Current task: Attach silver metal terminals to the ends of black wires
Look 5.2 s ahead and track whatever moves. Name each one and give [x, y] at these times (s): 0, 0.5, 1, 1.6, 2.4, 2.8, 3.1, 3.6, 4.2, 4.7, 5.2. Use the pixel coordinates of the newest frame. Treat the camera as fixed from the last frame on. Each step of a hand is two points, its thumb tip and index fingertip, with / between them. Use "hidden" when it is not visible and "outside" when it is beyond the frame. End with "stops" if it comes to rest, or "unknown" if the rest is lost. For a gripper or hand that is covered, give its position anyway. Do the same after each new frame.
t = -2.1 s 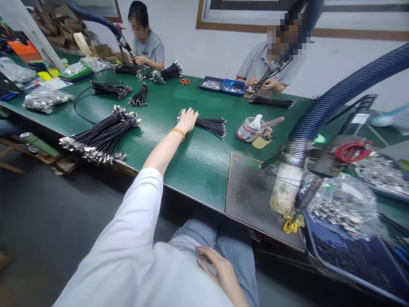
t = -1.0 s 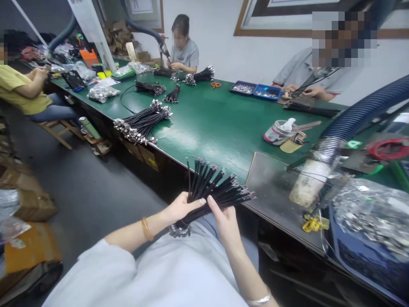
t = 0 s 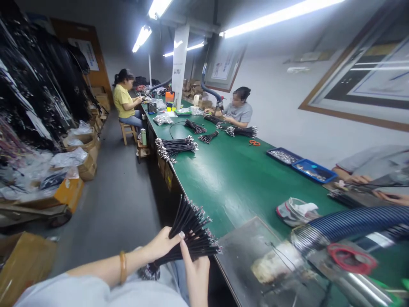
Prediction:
bundle of black wires with silver ends: [181, 241] [178, 210] [229, 215] [230, 225] [228, 225] [225, 223] [225, 223] [225, 223] [233, 223] stops
left hand: [189, 233]/[183, 242] [189, 213]/[181, 214] [243, 225]/[229, 215] [255, 240]/[244, 220] [242, 231]/[239, 224] [240, 229]/[237, 223] [240, 229]/[236, 224] [241, 230]/[238, 225] [241, 264]/[236, 268] [245, 264]/[243, 268] [242, 283]/[237, 288]

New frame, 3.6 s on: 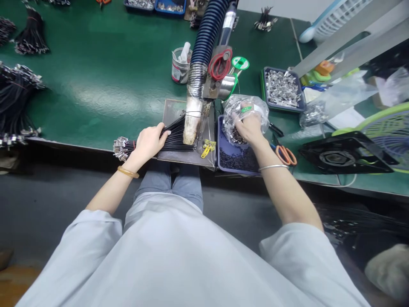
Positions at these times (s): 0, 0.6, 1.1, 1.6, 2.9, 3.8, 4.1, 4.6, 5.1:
small silver metal terminal: hidden hidden hidden [233, 141] [195, 159] [195, 157] [196, 157] [195, 153] [195, 152]
left hand: [166, 132]/[163, 130] [182, 152]/[182, 156] [183, 149]/[184, 150] [189, 162]/[189, 165] [196, 164]/[191, 166] [196, 159]/[192, 164] [196, 160]/[193, 164] [195, 154]/[194, 159] [194, 153]/[193, 158]
right hand: [230, 113]/[230, 110] [213, 167]/[212, 161] [223, 169]/[218, 173] [232, 142]/[234, 145] [196, 161]/[195, 163] [201, 162]/[197, 162] [201, 160]/[200, 163] stops

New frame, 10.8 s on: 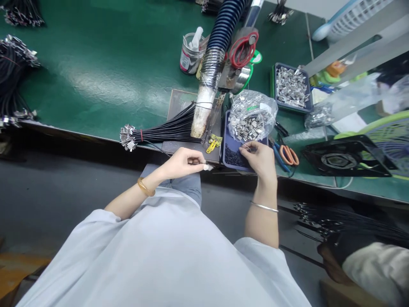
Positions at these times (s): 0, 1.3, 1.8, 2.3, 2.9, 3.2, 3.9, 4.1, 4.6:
small silver metal terminal: [207, 167] [205, 155] [204, 156] [206, 161] [199, 157] [201, 153] [202, 147] [201, 147] [202, 153]
left hand: [208, 167]/[200, 169] [199, 160]/[195, 165] [199, 160]/[196, 166] [203, 160]/[201, 166] [198, 158]/[200, 162] [201, 153]/[201, 156] [200, 148]/[202, 150] [201, 147]/[202, 150] [199, 153]/[201, 156]
right hand: [238, 149]/[241, 150] [207, 152]/[205, 163] [206, 153]/[208, 167] [210, 152]/[209, 162] [206, 158]/[204, 156] [230, 154]/[231, 149] [207, 150]/[207, 153] [207, 149]/[206, 152] [210, 152]/[211, 155]

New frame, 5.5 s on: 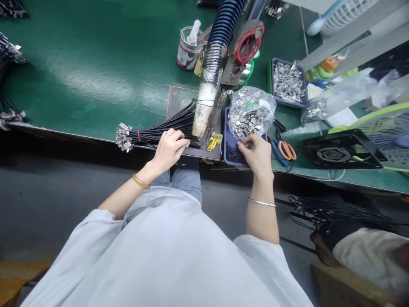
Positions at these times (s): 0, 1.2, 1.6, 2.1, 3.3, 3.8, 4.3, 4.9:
small silver metal terminal: hidden [200, 153] [201, 152] [202, 151] [203, 153] [204, 154] [203, 148] [203, 145]
left hand: [187, 141]/[188, 145] [206, 157]/[197, 162] [206, 155]/[201, 157] [205, 152]/[202, 154] [203, 153]/[202, 151] [201, 156]/[202, 158] [203, 149]/[204, 152] [203, 145]/[203, 149]
right hand: [237, 144]/[241, 146] [204, 154]/[200, 155] [218, 151]/[213, 151] [214, 152]/[213, 154] [212, 154]/[211, 156] [208, 156]/[206, 158] [210, 152]/[210, 156] [207, 151]/[205, 153]

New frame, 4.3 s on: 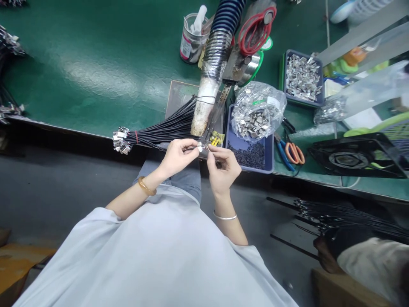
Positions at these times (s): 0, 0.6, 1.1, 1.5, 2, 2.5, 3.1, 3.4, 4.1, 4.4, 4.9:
right hand: [209, 153]/[208, 156] [205, 151]/[203, 153] [206, 152]/[204, 156] [215, 147]/[215, 151] [198, 151]/[196, 157] [223, 149]/[227, 157] [208, 150]/[206, 155] [207, 150]/[204, 152] [206, 151]/[203, 156] [207, 149]/[204, 152] [206, 151]/[203, 155]

